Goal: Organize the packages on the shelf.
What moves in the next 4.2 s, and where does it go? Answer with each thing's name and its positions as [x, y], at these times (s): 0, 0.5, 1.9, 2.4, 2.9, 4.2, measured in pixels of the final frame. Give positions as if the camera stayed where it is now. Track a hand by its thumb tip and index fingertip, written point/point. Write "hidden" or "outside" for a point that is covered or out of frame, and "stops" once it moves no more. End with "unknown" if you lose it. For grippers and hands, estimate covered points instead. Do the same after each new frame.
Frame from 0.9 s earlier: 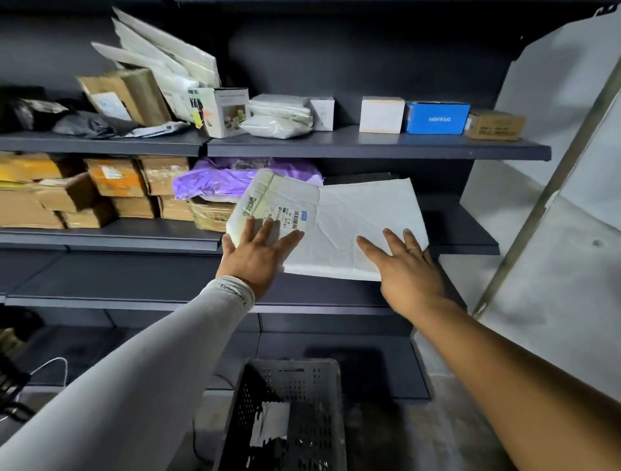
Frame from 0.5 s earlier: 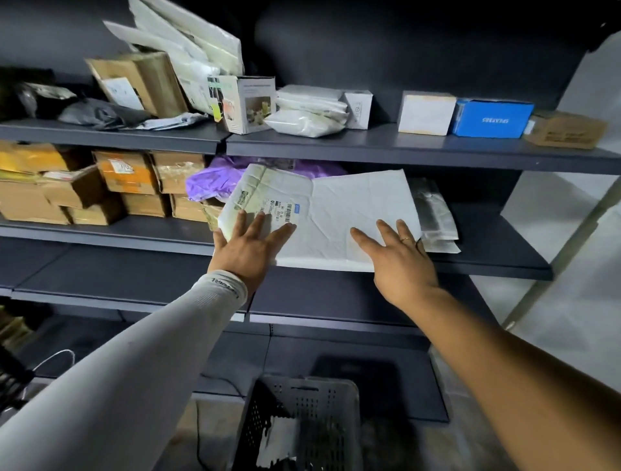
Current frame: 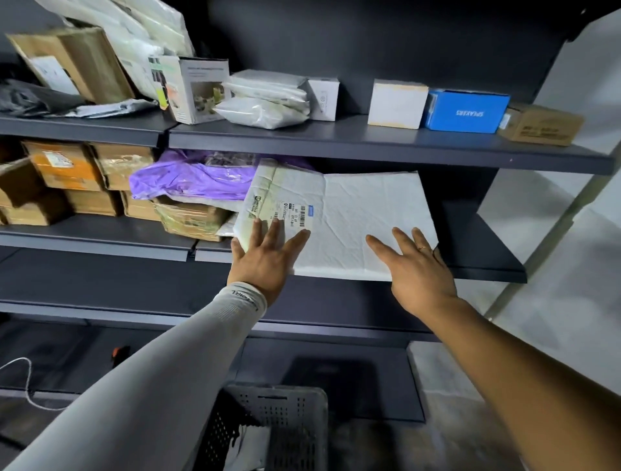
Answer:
large flat white padded mailer: [338, 222] [402, 228] [367, 211] [372, 211] stops
left hand: [285, 256]/[305, 224] [363, 251]/[380, 226] [352, 251]/[348, 217] [350, 251]/[353, 217] [308, 270]/[313, 232] [244, 212]/[231, 175]
right hand: [408, 269]/[373, 229] [468, 267]/[439, 234] [407, 254]/[391, 218] [391, 252]/[388, 212] [344, 243]/[347, 201] [255, 213]/[260, 180]

